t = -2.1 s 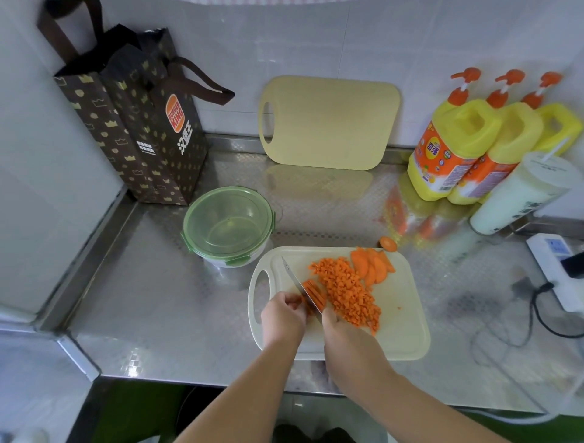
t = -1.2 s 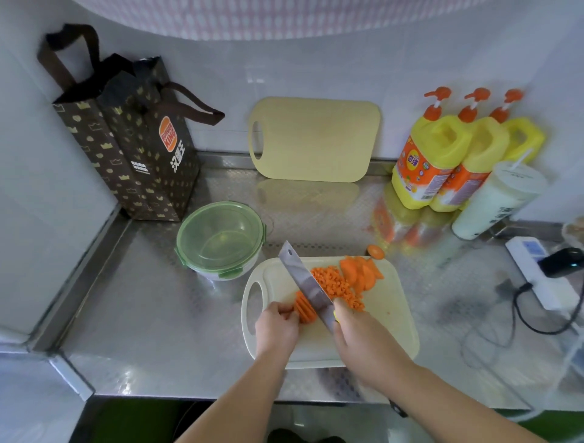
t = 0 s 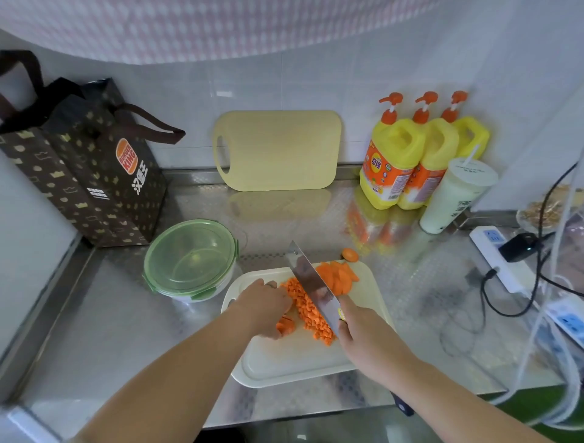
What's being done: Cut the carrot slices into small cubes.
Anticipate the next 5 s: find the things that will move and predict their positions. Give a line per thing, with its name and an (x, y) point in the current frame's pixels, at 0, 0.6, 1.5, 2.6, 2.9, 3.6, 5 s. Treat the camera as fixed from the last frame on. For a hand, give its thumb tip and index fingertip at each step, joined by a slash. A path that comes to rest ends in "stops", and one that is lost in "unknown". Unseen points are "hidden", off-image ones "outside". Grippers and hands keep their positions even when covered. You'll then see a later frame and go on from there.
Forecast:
steel cleaver with black handle: (320, 295) (293, 325) (296, 315) (292, 329) (292, 329) (295, 320) (294, 333)
bunch of carrot strips: (285, 324) (277, 337) stops
left hand: (283, 327)/(283, 306) (287, 349)/(267, 326) (287, 335)/(270, 313) (284, 332)/(279, 329) (283, 330)/(277, 330) (281, 332)/(276, 321) (278, 334)/(270, 328)
right hand: (338, 313)/(328, 294) (314, 344)/(307, 330) (315, 333)/(306, 317) (323, 352)/(306, 320) (325, 351)/(305, 318) (319, 334)/(309, 316) (324, 349)/(307, 323)

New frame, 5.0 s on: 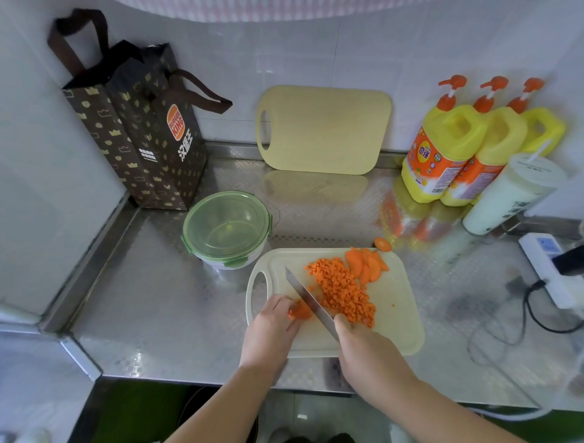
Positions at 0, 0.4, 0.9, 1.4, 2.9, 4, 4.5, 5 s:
steel cleaver with black handle: (319, 311) (314, 313) (312, 312) (314, 311) (308, 313) (305, 312) (302, 310) (307, 303)
right hand: (349, 332)/(333, 304) (346, 342)/(327, 303) (336, 344)/(327, 315) (341, 327)/(329, 295) (337, 335)/(321, 297) (334, 336)/(319, 298) (331, 341)/(316, 302) (327, 321)/(324, 305)

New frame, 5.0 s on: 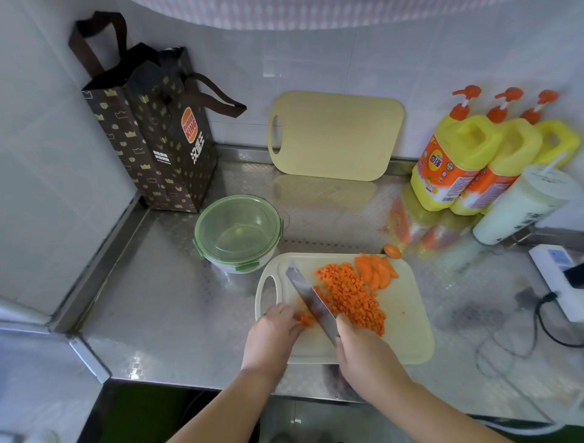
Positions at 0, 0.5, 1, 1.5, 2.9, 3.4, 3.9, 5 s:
steel cleaver with black handle: (318, 310) (311, 319) (310, 320) (332, 301) (367, 312) (376, 311) (374, 310) (426, 248)
bunch of carrot strips: (305, 319) (304, 320) (303, 317) (316, 308) hidden hidden hidden hidden
left hand: (306, 318)/(301, 316) (302, 315)/(296, 311) (302, 313)/(294, 313) (315, 313)/(315, 309) (324, 306)/(345, 306) (337, 300)/(362, 301) (334, 299)/(359, 296) (362, 254)/(373, 251)
right hand: (339, 329)/(335, 312) (343, 347)/(327, 309) (337, 349)/(325, 317) (353, 324)/(350, 320) (414, 337)/(392, 320) (410, 331)/(395, 321) (414, 333)/(398, 321) (443, 272)/(462, 276)

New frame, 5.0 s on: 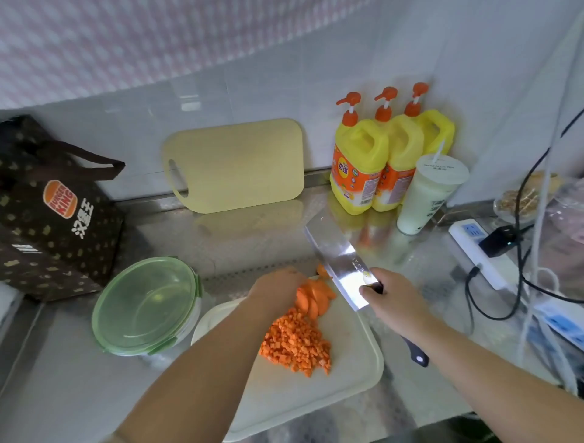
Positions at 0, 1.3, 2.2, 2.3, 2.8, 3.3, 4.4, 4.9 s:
steel cleaver with black handle: (346, 268) (316, 291) (257, 373) (258, 377) (261, 367) (262, 373) (247, 367) (245, 365)
small stack of carrot slices: (302, 298) (280, 320) (238, 398) (238, 396) (243, 389) (255, 377) (246, 366) (246, 365)
left hand: (293, 286)/(305, 277) (269, 329)/(280, 324) (246, 411)/(236, 371) (247, 403)/(241, 372) (241, 397)/(220, 388) (253, 392)/(243, 363) (238, 363)/(233, 368) (236, 364)/(234, 367)
right hand: (368, 288)/(382, 290) (340, 306)/(352, 307) (284, 383)/(292, 392) (283, 386)/(289, 393) (288, 374)/(298, 385) (289, 391)/(285, 394) (278, 389)/(265, 374) (284, 391)/(267, 373)

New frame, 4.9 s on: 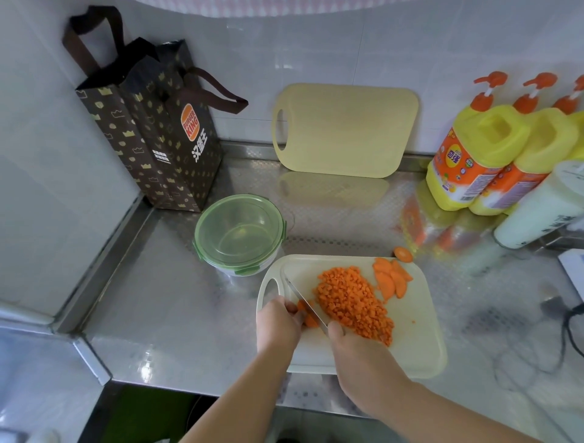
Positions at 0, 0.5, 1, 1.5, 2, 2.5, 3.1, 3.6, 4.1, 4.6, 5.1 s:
steel cleaver with black handle: (313, 311) (319, 300) (311, 313) (314, 310) (310, 313) (307, 311) (309, 309) (340, 290) (350, 290) (336, 297) (326, 314)
small stack of carrot slices: (308, 314) (308, 312) (310, 313) (308, 316) (310, 312) (310, 311) (307, 313) (313, 315) (315, 317) (304, 325) (300, 326)
left hand: (300, 310)/(297, 312) (301, 308)/(297, 312) (301, 312)/(300, 316) (300, 312)/(300, 315) (299, 314)/(301, 317) (299, 315)/(301, 318) (298, 318)/(302, 323) (300, 313)/(318, 292) (305, 314)/(312, 304) (311, 321)/(300, 302) (282, 327)/(286, 317)
right hand: (346, 346)/(332, 326) (338, 323)/(331, 319) (341, 353)/(330, 324) (336, 334)/(328, 331) (341, 344)/(328, 326) (338, 343)/(324, 326) (335, 335)/(325, 333) (361, 313)/(364, 315) (369, 313)/(365, 307) (359, 321)/(364, 329) (350, 334)/(348, 336)

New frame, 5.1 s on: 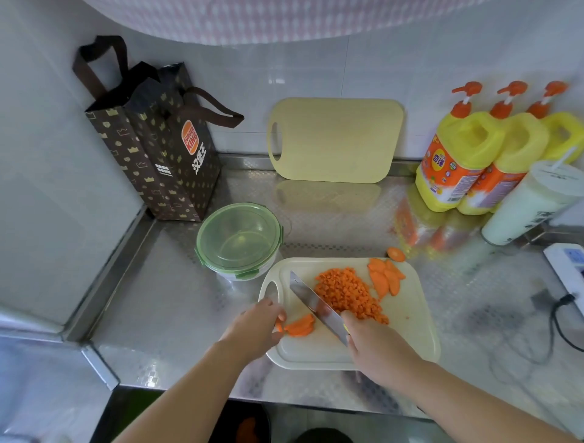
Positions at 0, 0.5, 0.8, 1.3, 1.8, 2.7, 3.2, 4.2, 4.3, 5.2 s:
small stack of carrot slices: (299, 326) (300, 326) (303, 324) (305, 324) (305, 325) (313, 315) stops
left hand: (282, 328)/(286, 318) (282, 317)/(279, 315) (309, 322)/(299, 307) (307, 326)/(300, 310) (308, 323)/(300, 309) (312, 315)/(304, 302) (316, 316)/(308, 300) (313, 313)/(310, 312) (314, 313)/(311, 311) (310, 312)/(304, 312)
right hand: (346, 330)/(345, 332) (351, 323)/(354, 326) (348, 330)/(351, 333) (350, 328)/(348, 330) (341, 330)/(336, 322) (343, 326)/(338, 324) (349, 325)/(340, 305) (347, 334)/(334, 307) stops

